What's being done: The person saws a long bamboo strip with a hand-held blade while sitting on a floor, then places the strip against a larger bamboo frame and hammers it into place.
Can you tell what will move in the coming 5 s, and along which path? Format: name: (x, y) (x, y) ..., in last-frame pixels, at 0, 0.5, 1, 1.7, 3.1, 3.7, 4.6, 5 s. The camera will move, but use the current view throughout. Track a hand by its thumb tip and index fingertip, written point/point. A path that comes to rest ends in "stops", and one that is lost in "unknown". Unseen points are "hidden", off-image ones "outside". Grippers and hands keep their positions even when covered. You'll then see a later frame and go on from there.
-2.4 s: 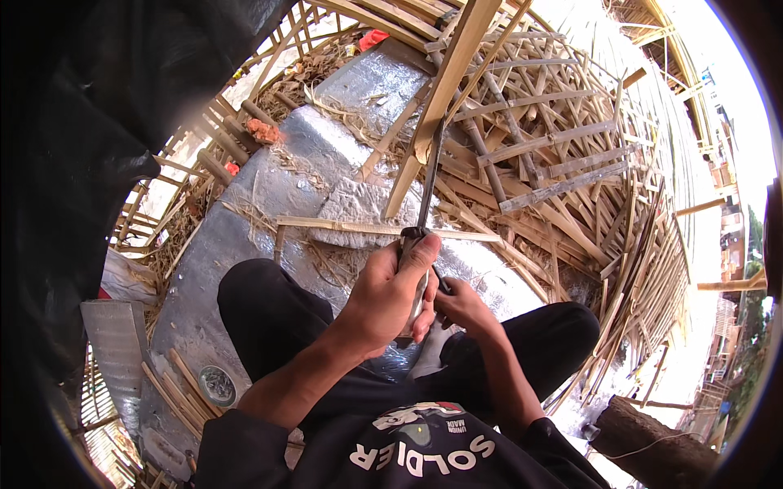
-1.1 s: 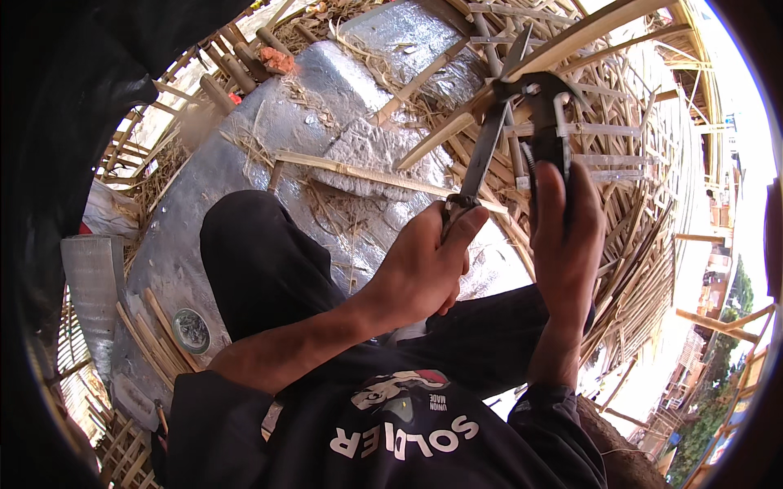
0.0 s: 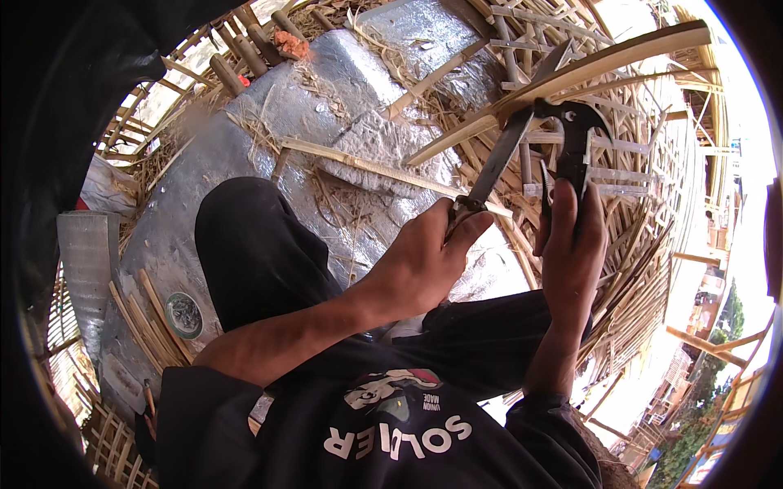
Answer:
long steel machete: (492, 171) (447, 150) (443, 117) (426, 102) (433, 138) (432, 136) (456, 153) (462, 159)
black claw hammer: (573, 156) (569, 164) (471, 126) (443, 111) (455, 114) (452, 116) (508, 157) (665, 162)
wide notched bamboo strip: (551, 86) (535, 85) (459, 54) (437, 38) (467, 32) (457, 38) (507, 73) (523, 66)
thin bamboo sliver: (636, 81) (576, 87) (485, 43) (461, 14) (523, 19) (506, 15) (577, 52) (605, 50)
left hand: (490, 223)/(464, 242) (437, 171)/(402, 203) (395, 133)/(368, 181) (367, 119)/(348, 173) (421, 173)/(401, 208) (406, 178)/(409, 216) (441, 190)/(423, 222) (448, 201)/(430, 232)
right hand: (558, 189)/(554, 199) (543, 165)/(541, 175) (444, 127)/(435, 124) (402, 127)/(410, 123) (408, 116)/(417, 124) (410, 119)/(416, 125) (480, 156)/(489, 172) (606, 161)/(613, 169)

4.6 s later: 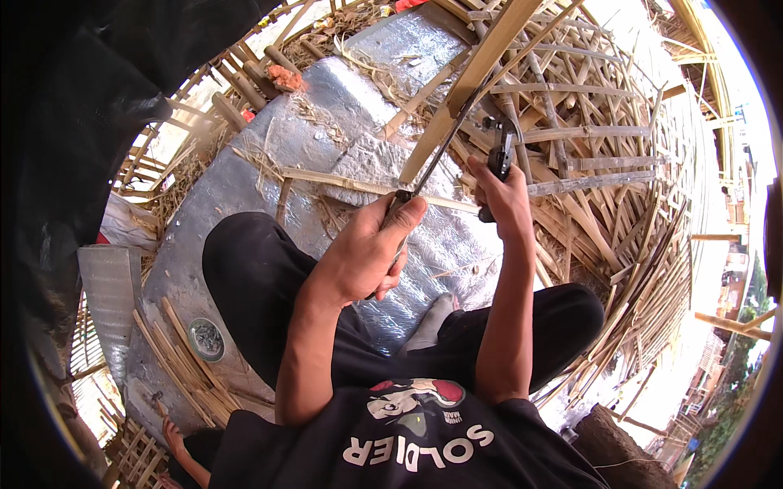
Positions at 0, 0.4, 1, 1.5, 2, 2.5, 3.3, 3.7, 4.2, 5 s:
long steel machete: (434, 161) (443, 167) (466, 183) (441, 171) (423, 170) (418, 173) (424, 180) (408, 189) (400, 185) (405, 184)
black claw hammer: (499, 159) (641, 130) (615, 162) (628, 154) (503, 155) (546, 144) (610, 175) (571, 139) (503, 105) (494, 135)
wide notched bamboo strip: (472, 76) (487, 65) (524, 99) (482, 74) (452, 85) (442, 85) (449, 97) (447, 95) (434, 70) (445, 75)
thin bamboo sliver: (536, 39) (563, 30) (632, 83) (568, 37) (531, 39) (496, 53) (512, 67) (509, 71) (493, 65) (502, 64)
left hand: (423, 199)/(413, 231) (431, 209)/(422, 241) (444, 238)/(429, 262) (431, 218)/(420, 246) (421, 211)/(408, 236) (412, 214)/(404, 246) (417, 214)/(410, 244) (395, 222)/(391, 248) (376, 231)/(369, 260) (389, 217)/(382, 247)
right hand: (471, 162)/(483, 176) (577, 143)/(587, 150) (552, 181)/(562, 194) (547, 154)/(551, 177) (495, 185)/(510, 200) (514, 163)/(526, 190) (516, 161)/(521, 183) (531, 156)/(547, 179) (498, 125)/(513, 149) (498, 142)/(514, 159)

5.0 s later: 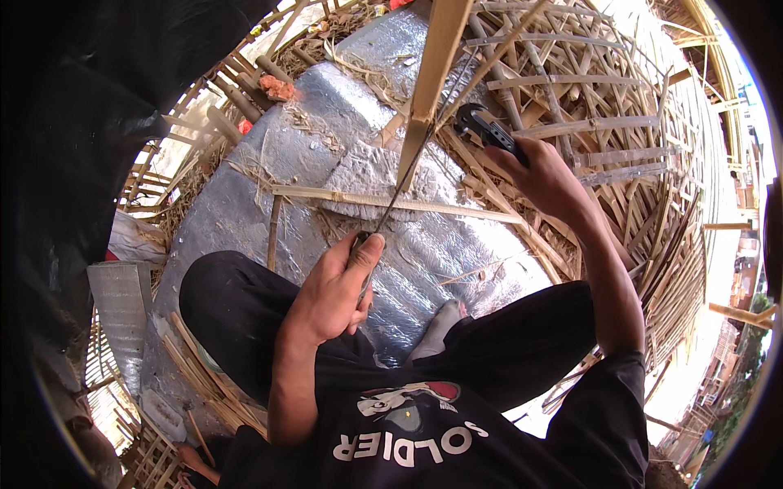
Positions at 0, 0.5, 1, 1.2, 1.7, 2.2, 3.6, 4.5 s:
long steel machete: (395, 196) (395, 185) (380, 182) (392, 186) (402, 200) (397, 192) (395, 192) (395, 207)
black claw hammer: (493, 134) (509, 90) (507, 62) (497, 69) (480, 120) (482, 98) (527, 113) (453, 147)
wide notched bamboo strip: (432, 73) (424, 63) (384, 72) (417, 81) (450, 90) (436, 65) (419, 111) (429, 122)
thin bamboo sliver: (495, 56) (479, 54) (418, 49) (453, 69) (518, 75) (497, 63) (447, 99) (500, 113)
left hand: (378, 233)/(375, 263) (368, 232)/(365, 262) (352, 223)/(353, 255) (371, 228)/(368, 256) (387, 233)/(385, 245) (371, 231)/(363, 263) (370, 223)/(359, 270) (379, 234)/(363, 274)
right hand: (497, 142)/(516, 160) (499, 104)/(520, 146) (490, 87)/(501, 125) (491, 91)/(500, 125) (473, 125)/(495, 151) (489, 105)/(510, 144) (527, 109)/(502, 149) (465, 144)/(481, 183)

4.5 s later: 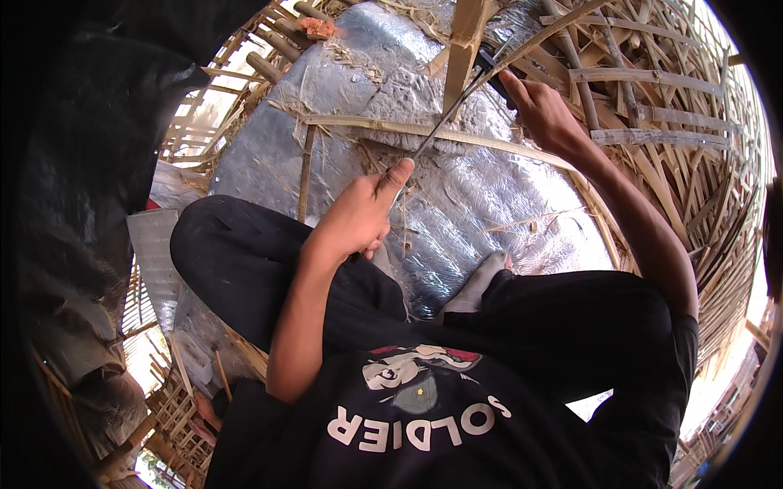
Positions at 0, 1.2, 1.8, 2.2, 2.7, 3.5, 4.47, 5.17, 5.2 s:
long steel machete: (431, 134) (432, 140) (422, 153) (428, 143) (431, 142) (397, 105) (386, 134) (384, 183) (397, 177)
black claw hammer: (497, 76) (494, 103) (483, 118) (493, 109) (551, 115) (606, 215) (605, 302) (621, 244) (624, 249)
wide notched bamboo strip: (465, 43) (491, 38) (526, 44) (538, 71) (567, 80) (627, 158) (589, 131) stops
thin bamboo sliver: (544, 34) (585, 21) (576, 149) (532, 50) (581, 86) (613, 169) (662, 270) hidden hidden
left hand: (410, 161)/(394, 209) (417, 157)/(400, 197) (406, 171)/(387, 207) (404, 173)/(384, 206) (406, 195)/(369, 217) (371, 166)/(357, 200) (390, 190)/(369, 225) (391, 236)/(378, 255) (392, 236)/(378, 255)
right hand: (510, 71)/(530, 118) (499, 86)/(513, 127) (489, 104)/(500, 144) (497, 98)/(499, 134) (550, 118)/(556, 141) (605, 233)/(618, 231) (612, 306)/(619, 309) (623, 266)/(629, 270) (626, 272)/(631, 276)

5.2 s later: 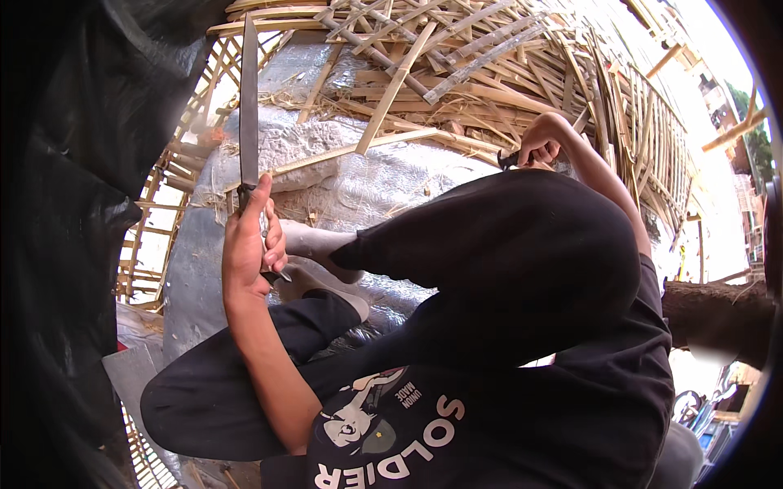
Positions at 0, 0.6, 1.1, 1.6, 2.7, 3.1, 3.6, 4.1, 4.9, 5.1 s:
long steel machete: (248, 141) (146, 114) (170, 142) hidden (196, 102) (218, 130) (221, 113) (223, 130) (188, 154) (143, 170)
black claw hammer: (511, 159) (397, 43) (377, 96) (285, 128) (272, 139) (282, 135) (287, 135) (300, 128) (301, 123) (324, 153)
wide notched bamboo strip: (395, 86) (378, 93) (386, 70) (196, 71) (196, 61) (209, 60) (211, 61) (222, 59) (218, 79) (217, 134)
left hand: (261, 181)/(267, 217) (179, 131)/(199, 160) (197, 163)/(205, 209) (58, 106)/(85, 128) (186, 145)/(192, 183) (220, 157)/(215, 192) (207, 151)/(212, 187) (217, 165)/(219, 200) (214, 210)/(219, 218) (179, 197)/(172, 185)
right hand: (529, 173)/(536, 171) (392, 67)/(418, 70) (365, 109)/(373, 111) (283, 137)/(298, 130) (275, 137)/(280, 126) (278, 140)/(283, 125) (279, 144)/(285, 128) (280, 141)/(290, 131) (286, 138)/(299, 127) (309, 168)/(321, 156)

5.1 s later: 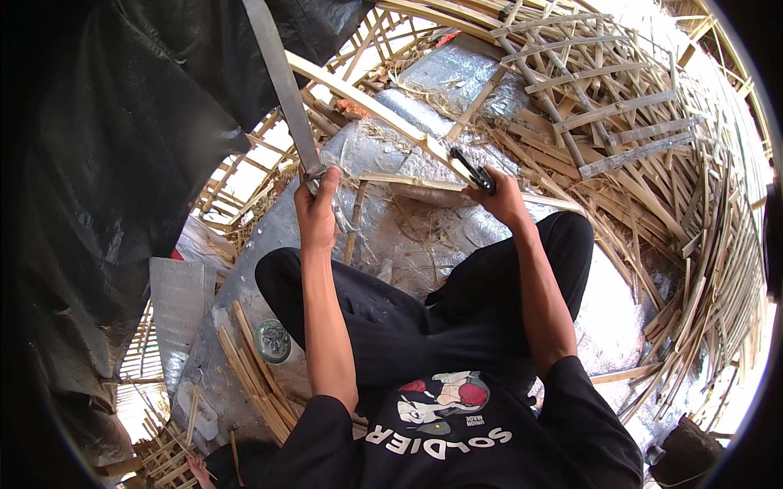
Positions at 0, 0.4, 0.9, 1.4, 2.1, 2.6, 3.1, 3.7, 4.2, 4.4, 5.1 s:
long steel machete: (297, 122) (302, 148) (314, 156) (381, 126) (592, 176) (565, 178) (557, 160) (596, 129) (482, 154) (480, 151) (476, 156)
black claw hammer: (478, 176) (474, 205) (485, 226) (448, 254) stops
wide notched bamboo strip: (385, 114) (383, 172) (394, 175) (370, 142) (413, 179) (418, 55) (469, 62) (470, 72) (463, 82) (458, 89) (426, 82)
left hand: (334, 172)/(325, 151) (328, 173)/(341, 183) (343, 174)/(354, 151) (409, 165)/(411, 152) (375, 132)/(351, 135) outside outside outside outside outside outside
right hand: (466, 190)/(481, 183) (463, 221)/(480, 211) (479, 238)/(500, 227) (395, 242)/(412, 203) (569, 256)/(558, 215) (542, 257)/(542, 222) (561, 217)/(528, 224) (616, 204)/(550, 191) (493, 198)/(467, 224) (500, 195)/(474, 220) (480, 204)/(465, 240)

